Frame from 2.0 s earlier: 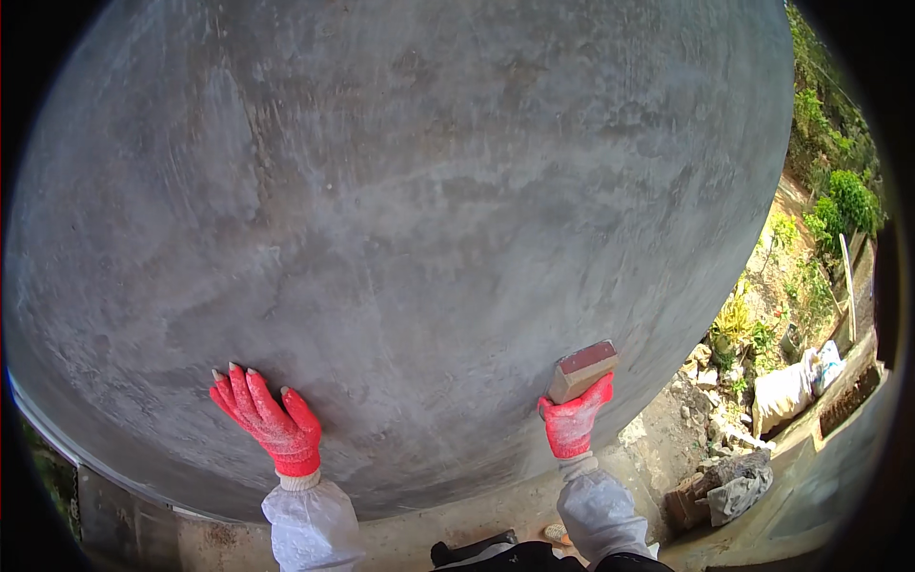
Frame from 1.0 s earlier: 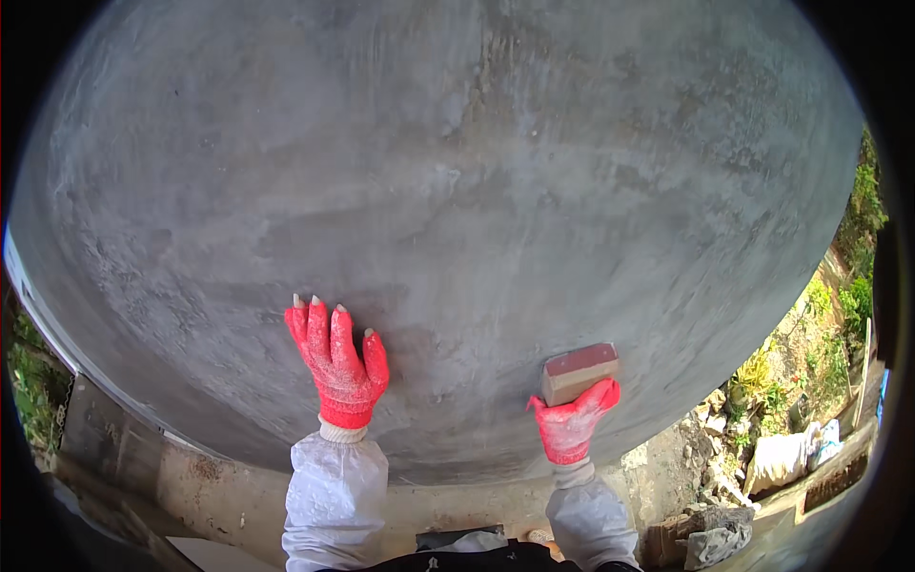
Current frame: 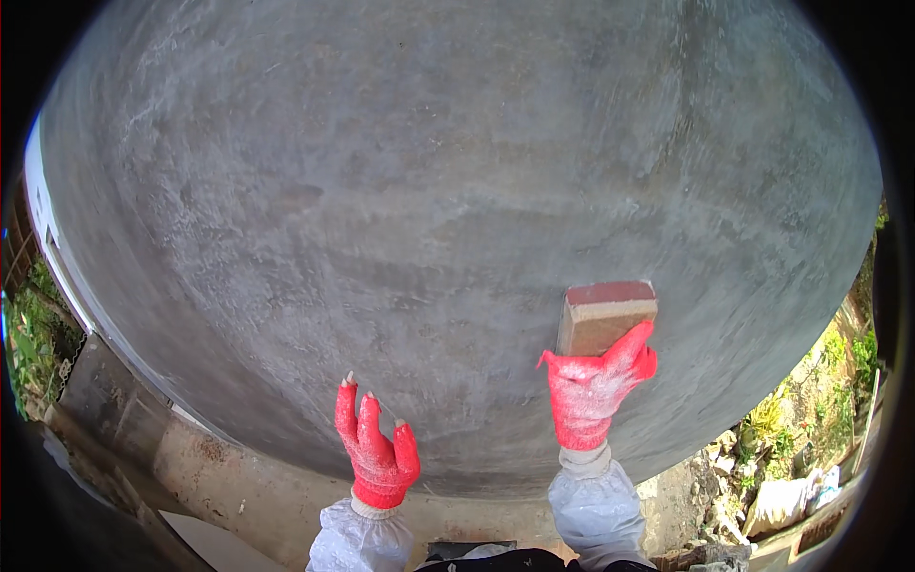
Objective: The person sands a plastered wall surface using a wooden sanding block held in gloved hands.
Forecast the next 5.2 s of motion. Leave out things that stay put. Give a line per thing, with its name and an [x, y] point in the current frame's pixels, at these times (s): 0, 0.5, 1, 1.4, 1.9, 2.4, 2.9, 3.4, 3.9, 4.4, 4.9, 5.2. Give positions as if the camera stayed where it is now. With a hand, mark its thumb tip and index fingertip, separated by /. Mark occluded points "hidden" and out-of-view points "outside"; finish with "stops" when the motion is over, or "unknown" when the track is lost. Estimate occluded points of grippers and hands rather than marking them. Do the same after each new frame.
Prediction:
wooden sanding block: [606, 323] [538, 313] [490, 296] [446, 381] [439, 355] [437, 381] [411, 381] [413, 355] [350, 352] [317, 346] [289, 351] [230, 275]
left hand: [392, 426]/[367, 393] [377, 437]/[348, 407] [376, 442]/[344, 414] [429, 446]/[399, 417] [473, 396]/[438, 372] [466, 387]/[428, 373] [449, 391]/[408, 379] [441, 375]/[413, 357] [390, 366]/[336, 346] [354, 361]/[302, 342] [326, 367]/[275, 350] [275, 307]/[212, 283]
right hand: [542, 366]/[610, 334] [488, 360]/[548, 317] [441, 350]/[498, 304] [430, 412]/[459, 376] [434, 398]/[448, 356] [551, 400]/[551, 386] [532, 367]/[518, 352] [502, 351]/[488, 350] [468, 355]/[462, 319] [460, 325]/[452, 288] [464, 324]/[457, 289] [466, 324]/[451, 299]

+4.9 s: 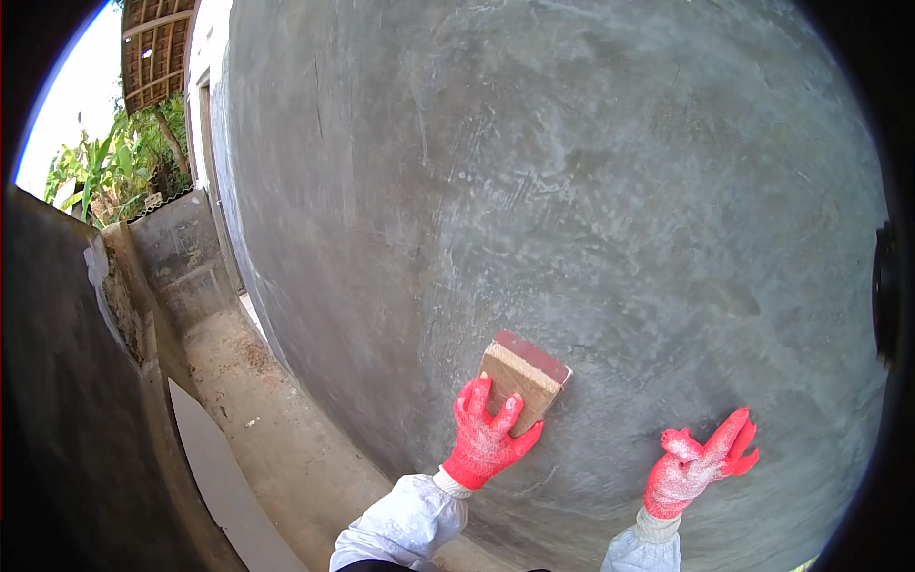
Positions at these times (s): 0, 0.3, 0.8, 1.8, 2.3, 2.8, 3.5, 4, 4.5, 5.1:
wooden sanding block: [520, 383] [527, 277] [508, 253] [545, 126] [469, 286] [480, 326] [507, 411] [529, 425] [580, 473] [604, 453]
left hand: [538, 414]/[525, 384] [544, 336]/[520, 280] [529, 320]/[501, 256] [567, 197]/[537, 97] [497, 345]/[468, 296] [506, 378]/[484, 342] [524, 436]/[514, 414] [541, 451]/[537, 434] [572, 488]/[589, 482] [588, 493]/[612, 466]
right hand: [686, 439]/[710, 414] [687, 440]/[698, 418] [684, 433]/[696, 416] [680, 432]/[673, 433] [686, 437]/[677, 434] [682, 437]/[667, 440] [738, 453]/[728, 448] [772, 468]/[781, 448] [767, 467]/[760, 460] [573, 473]/[601, 471]

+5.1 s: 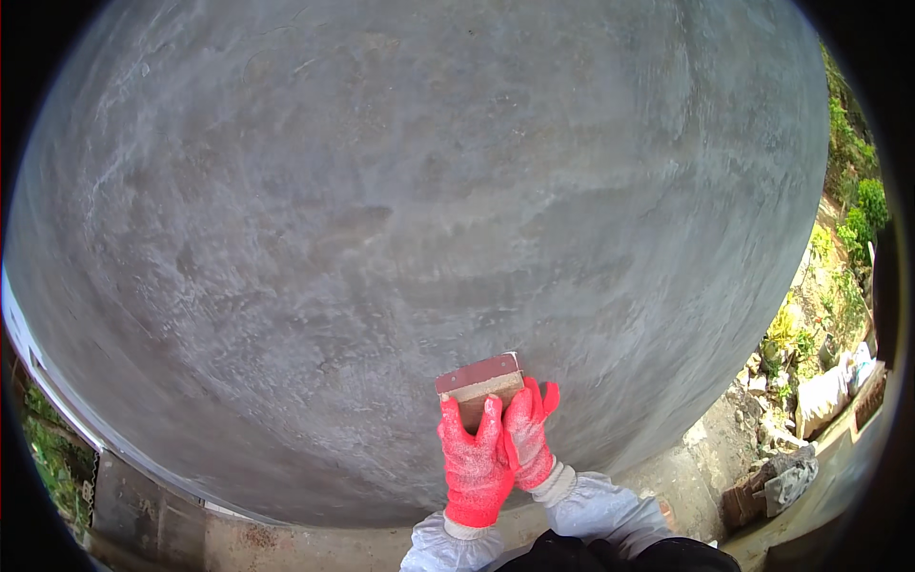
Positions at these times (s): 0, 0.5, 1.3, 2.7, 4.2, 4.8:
wooden sanding block: [482, 390] [526, 401] [631, 282] [726, 245] [751, 89] [758, 68]
left hand: [504, 429]/[491, 398] [422, 449]/[386, 419] [482, 374]/[458, 353] [572, 359]/[583, 331] [563, 354]/[560, 331] [383, 233]/[353, 160]
right hand: [480, 424]/[497, 404] [505, 416]/[519, 389] [593, 332]/[624, 296] [691, 284]/[730, 244] [753, 132]/[761, 84] [753, 111]/[759, 62]

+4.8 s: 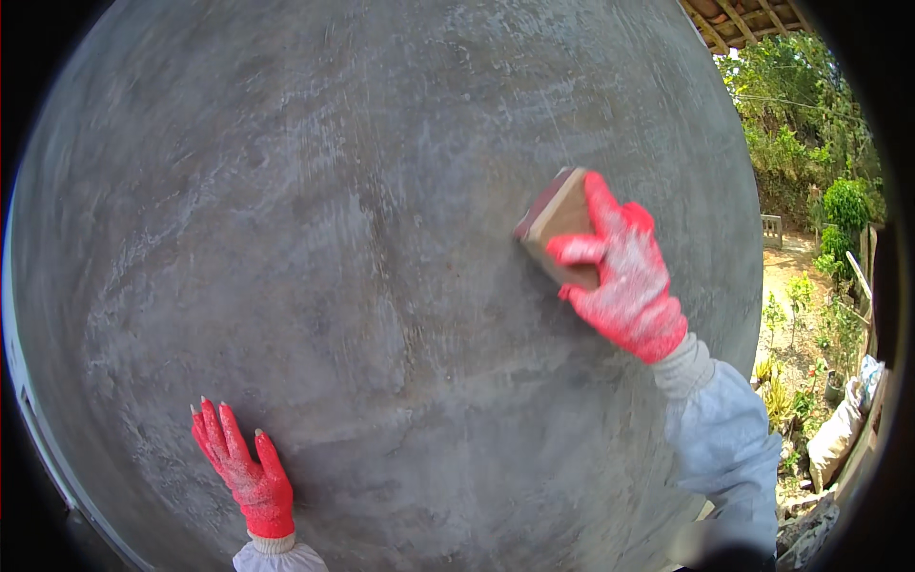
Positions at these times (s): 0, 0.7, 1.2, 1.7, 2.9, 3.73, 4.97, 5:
wooden sanding block: [568, 233] [586, 128] [552, 90] [469, 70] [337, 46] [98, 279] [129, 238] [112, 267]
left hand: [252, 441]/[223, 406] [228, 433]/[200, 399] [236, 433]/[203, 401] [247, 434]/[211, 404] [254, 427]/[215, 396] [256, 428]/[219, 394] [268, 479]/[245, 459] [267, 481]/[245, 462]
right hand: [570, 287]/[563, 227] [548, 144]/[547, 85] [509, 92]/[504, 41] [427, 69]/[421, 27] [295, 50]/[286, 8] [112, 281]/[96, 266] [120, 240]/[101, 217] [121, 295]/[99, 270]

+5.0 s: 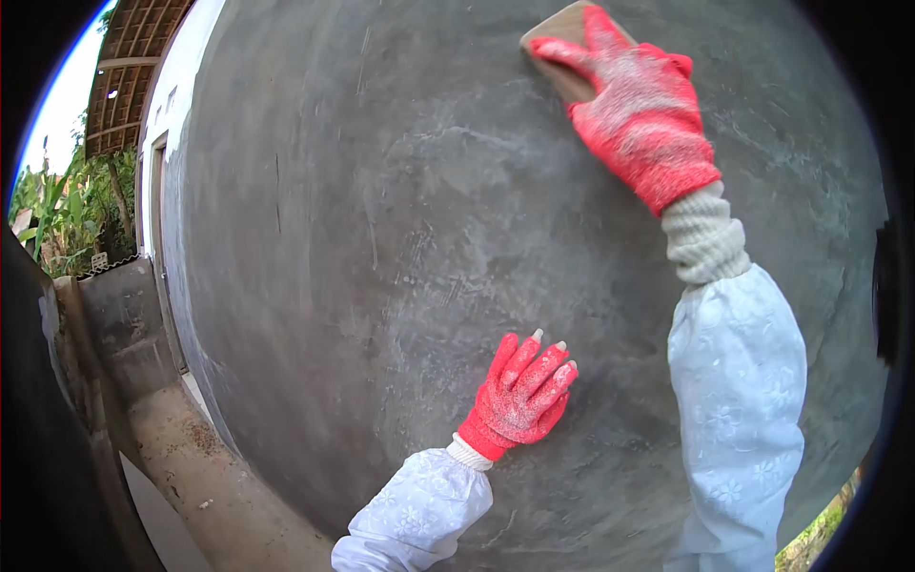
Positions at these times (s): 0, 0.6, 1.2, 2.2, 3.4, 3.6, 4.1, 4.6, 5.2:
wooden sanding block: [586, 74] [616, 184] [640, 334] [751, 314] [790, 384] hidden hidden [873, 317] [843, 263]
left hand: [555, 388]/[567, 362] [510, 388]/[512, 359] [503, 363]/[502, 320] [593, 310]/[615, 261] [630, 263]/[643, 205] [644, 267]/[653, 208] [646, 266]/[658, 209] [650, 267]/[657, 210] [581, 306]/[614, 241]
right hand: [570, 107]/[551, 59] [649, 221]/[623, 148] [652, 336]/[632, 276] [750, 348]/[773, 287] [783, 422]/[809, 378] unknown

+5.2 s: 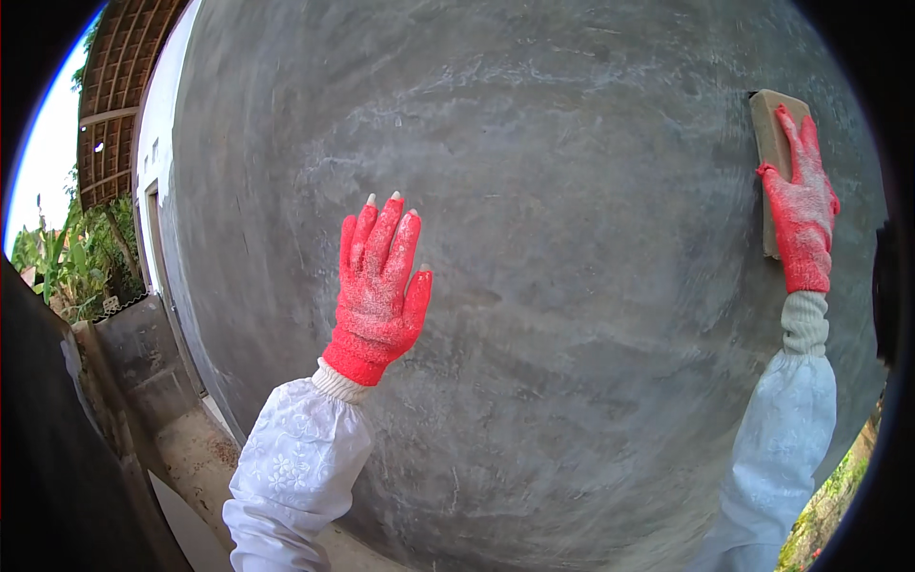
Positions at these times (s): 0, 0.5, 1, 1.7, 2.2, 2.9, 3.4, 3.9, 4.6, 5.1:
wooden sanding block: [783, 172] [659, 97] [520, 80] [331, 250] [324, 254] [383, 133] [415, 172] [489, 185] [522, 248] [640, 263]
left hand: [417, 272]/[416, 213] [348, 358]/[325, 311] [327, 390]/[303, 347] [341, 414]/[321, 375] [332, 422]/[315, 382] [328, 439]/[314, 401] [328, 445]/[311, 406] [343, 447]/[334, 411] [409, 432]/[408, 392] [446, 408]/[446, 360]
right hand: [765, 173]/[772, 119] [625, 112]/[607, 47] [487, 114]/[450, 67] [337, 253]/[307, 212] [328, 262]/[299, 229] [373, 177]/[344, 144] [401, 225]/[374, 177] [470, 243]/[448, 182] [535, 298]/[522, 241] [629, 312]/[642, 260]

